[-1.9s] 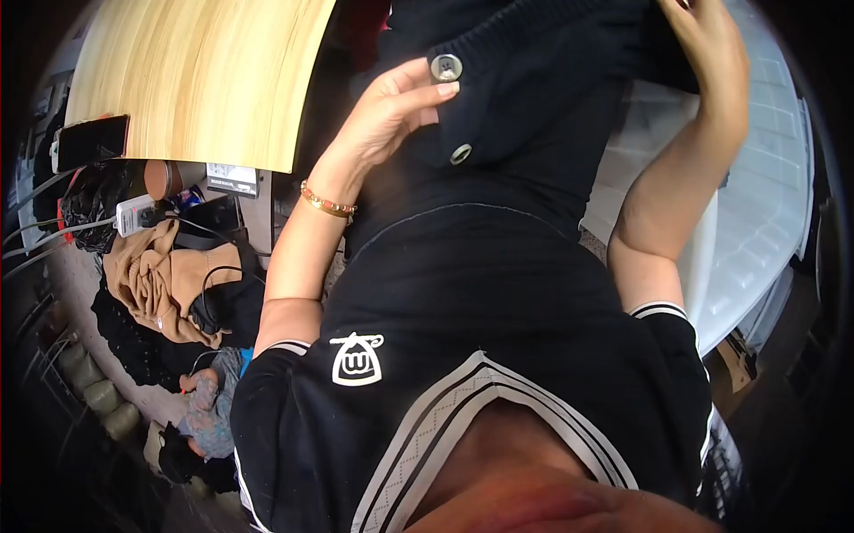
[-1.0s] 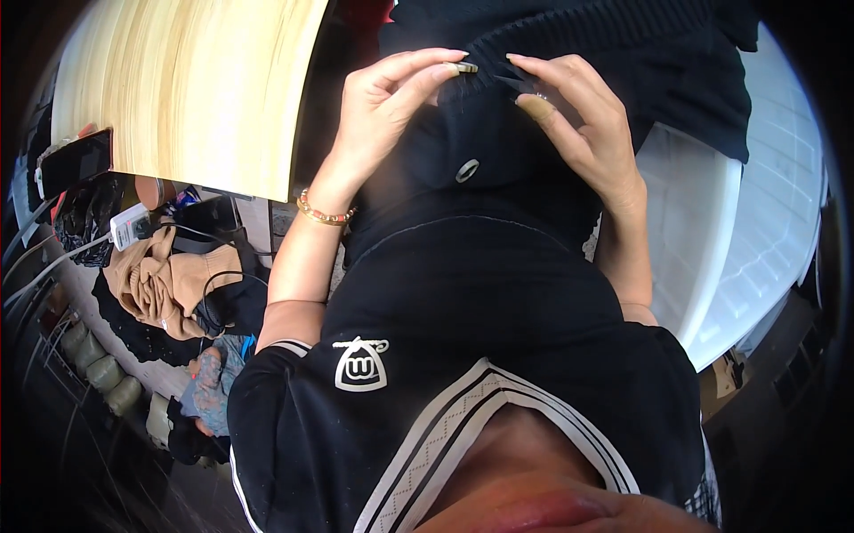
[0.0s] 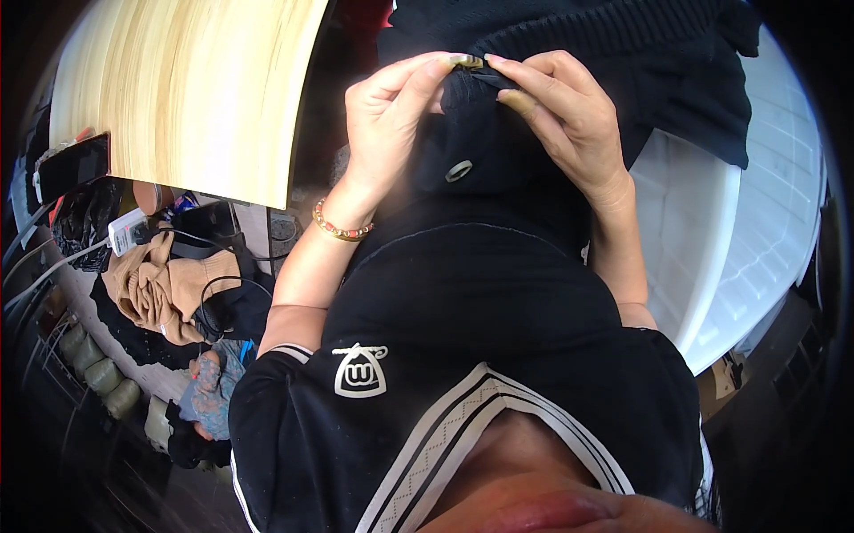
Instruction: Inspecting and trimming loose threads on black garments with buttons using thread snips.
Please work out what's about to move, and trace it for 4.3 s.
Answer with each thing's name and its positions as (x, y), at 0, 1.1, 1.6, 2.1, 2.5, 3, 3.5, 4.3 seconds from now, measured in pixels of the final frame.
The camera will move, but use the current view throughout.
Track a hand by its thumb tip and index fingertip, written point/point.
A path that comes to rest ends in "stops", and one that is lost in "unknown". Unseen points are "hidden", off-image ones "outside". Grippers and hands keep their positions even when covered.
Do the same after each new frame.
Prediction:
black buttoned knit cardigan: (627, 67) (627, 67) (626, 69) (616, 80) (612, 83) (598, 79) (594, 74) (594, 71)
metal thread snips: (494, 80) (490, 82) (487, 80) (465, 41) (477, 55) (459, 104) stops
right hand: (500, 99)/(494, 65) (500, 99)/(495, 64) (501, 96)/(496, 68) (468, 47)/(470, 25) (484, 64)/(486, 39) (472, 119)/(459, 89) stops

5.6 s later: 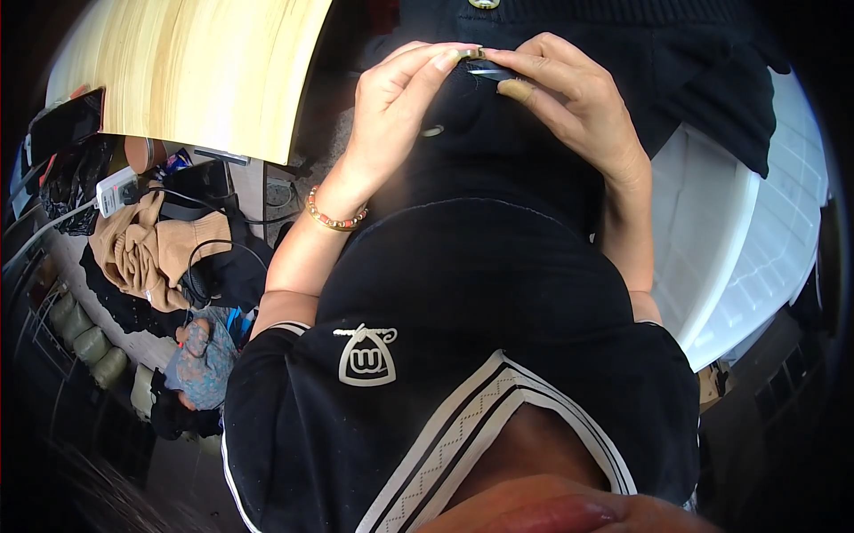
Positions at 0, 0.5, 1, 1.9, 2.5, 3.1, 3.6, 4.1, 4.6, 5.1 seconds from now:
black buttoned knit cardigan: (640, 64) (637, 62) (638, 58) (642, 55) (653, 38) outside (692, 22) (691, 63) (690, 44) (689, 48)
metal thread snips: (494, 72) (497, 74) (494, 72) (494, 60) outside outside (589, 21) (558, 29) (540, 25) (530, 25)
left hand: (452, 60)/(472, 52) (452, 59)/(472, 51) (452, 59)/(472, 51) (455, 51)/(472, 45) (414, 9)/outside (462, 46)/(457, 18) (533, 20)/(543, 6) outside (482, 7)/outside (480, 6)/outside
right hand: (507, 87)/(490, 57) (508, 90)/(491, 57) (511, 87)/(492, 55) (510, 74)/(502, 48) outside (532, 1)/outside (571, 34)/outside (542, 46)/(547, 2) (539, 47)/(539, 2) (535, 46)/(530, 6)

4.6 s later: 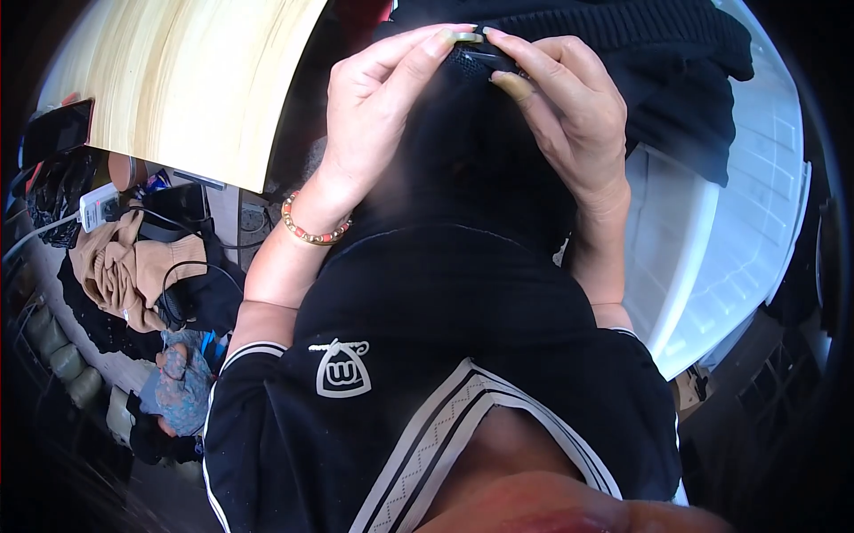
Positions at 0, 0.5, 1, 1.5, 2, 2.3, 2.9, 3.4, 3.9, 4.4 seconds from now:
black buttoned knit cardigan: (640, 67) (639, 71) (643, 73) (641, 75) (641, 79) (624, 75) (565, 80) (641, 82) (620, 75) (618, 75)
metal thread snips: (496, 60) (488, 60) (493, 65) (489, 63) (485, 61) (505, 50) (650, 30) (532, 51) (482, 70) (472, 69)
left hand: (443, 45)/(463, 28) (440, 45)/(461, 30) (439, 48)/(459, 33) (442, 47)/(461, 32) (442, 46)/(462, 32) (420, 33)/(446, 24) (416, 77)/(448, 30) (425, 70)/(434, 23) (397, 47)/(413, 35) (408, 51)/(421, 37)
right hand: (496, 81)/(495, 38) (492, 80)/(488, 42) (503, 86)/(491, 43) (491, 81)/(477, 37) (490, 73)/(479, 36) (467, 67)/(467, 25) (604, 7)/outside (501, 54)/(513, 7) (483, 91)/(475, 43) (478, 93)/(467, 46)

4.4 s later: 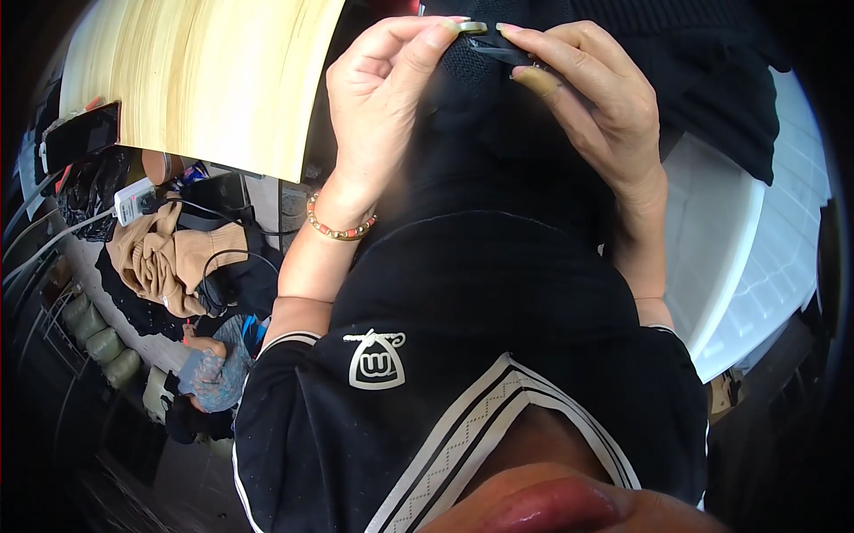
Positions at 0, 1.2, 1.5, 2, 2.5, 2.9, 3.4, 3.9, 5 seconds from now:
black buttoned knit cardigan: (663, 60) (646, 66) (574, 81) (590, 88) (573, 83) (536, 75) (685, 59) (682, 63) (672, 67)
metal thread snips: (510, 53) (522, 48) (629, 18) (626, 22) (623, 27) (584, 46) (536, 52) (524, 55) (532, 53)
left hand: (440, 35)/(453, 20) (416, 13)/(440, 1) (428, 45)/(470, 29) (476, 77)/(472, 4) (439, 35)/(459, 17) (442, 33)/(458, 14) (454, 33)/(470, 13) (461, 37)/(476, 19) (448, 39)/(463, 28)
right hand: (518, 78)/(502, 28) (482, 64)/(489, 50) outside/(572, 7) outside outside/(581, 6) (564, 60)/(569, 6) (538, 75)/(529, 21) (531, 77)/(516, 27) (522, 62)/(514, 19)

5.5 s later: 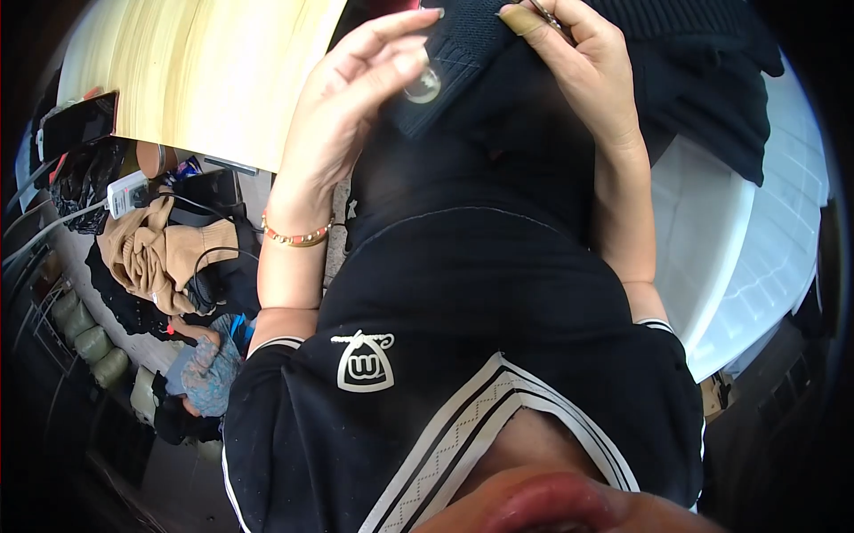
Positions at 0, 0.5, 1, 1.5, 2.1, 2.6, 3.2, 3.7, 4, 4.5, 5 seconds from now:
black buttoned knit cardigan: (654, 64) (654, 64) (533, 69) (653, 58) (648, 69) (647, 73) (643, 83) (635, 84) (641, 90) (663, 92) (653, 88)
metal thread snips: (548, 17) (564, 17) (575, 27) (519, 41) (506, 45) (515, 43) (505, 36) (503, 40) (518, 33) (518, 40) (493, 36)
left hand: (424, 57)/(430, 12) (410, 71)/(408, 16) (417, 54)/outside (446, 47)/outside (468, 58)/(436, 3) (455, 54)/(447, 11) (446, 40)/(439, 17) (441, 39)/(439, 32) (450, 28)/(449, 25) (445, 15)/(446, 11) (446, 23)/(443, 12)
right hand: (505, 18)/(516, 27) (522, 10)/(532, 25) (544, 27)/(538, 23) (505, 64)/(514, 10) (494, 65)/(497, 21) (487, 61)/(489, 12) (481, 35)/(488, 15) (475, 44)/(479, 30) (489, 36)/(489, 17) (521, 50)/(548, 28) (507, 55)/(510, 22)

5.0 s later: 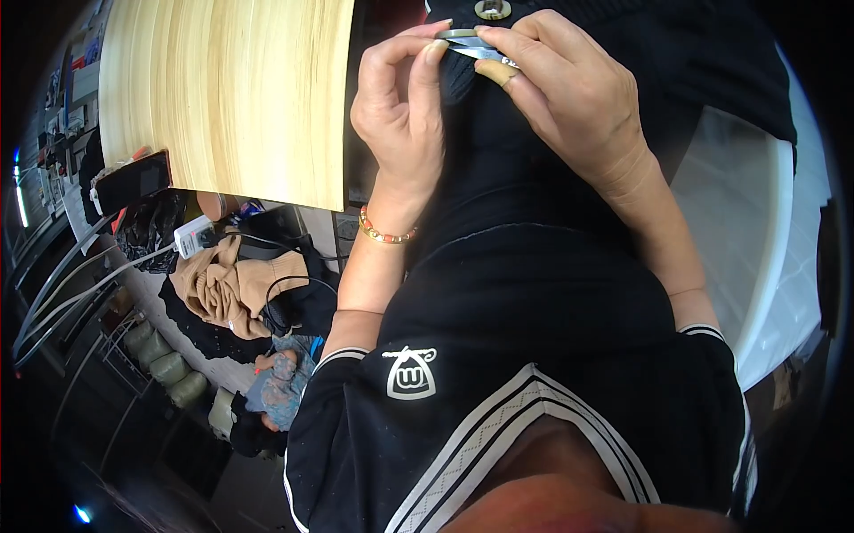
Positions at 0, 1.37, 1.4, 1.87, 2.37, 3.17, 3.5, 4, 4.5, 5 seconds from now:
black buttoned knit cardigan: (654, 60) (615, 30) (614, 29) (600, 34) (589, 34) (653, 72) (653, 72) (643, 52) (610, 50) (642, 5)
metal thread snips: (483, 51) (476, 44) (474, 44) (479, 68) (504, 173) (550, 66) (559, 58) (568, 50) (562, 119) (574, 125)
left hand: (437, 49)/(431, 39) (387, 71)/(398, 42) (385, 71)/(398, 42) (391, 79)/(401, 45) (380, 71)/(392, 42) (427, 123)/(391, 71) (415, 112)/(404, 80) (403, 96)/(398, 95) (315, 102)/(355, 104) (474, 67)/(479, 23)
right hand: (503, 65)/(493, 32) (451, 71)/(435, 29) (451, 72)/(435, 30) (436, 77)/(424, 50) (486, 177)/(472, 161) (516, 80)/(503, 71) (524, 68)/(509, 59) (534, 60)/(518, 57) (532, 135)/(529, 131) (531, 141)/(520, 103)

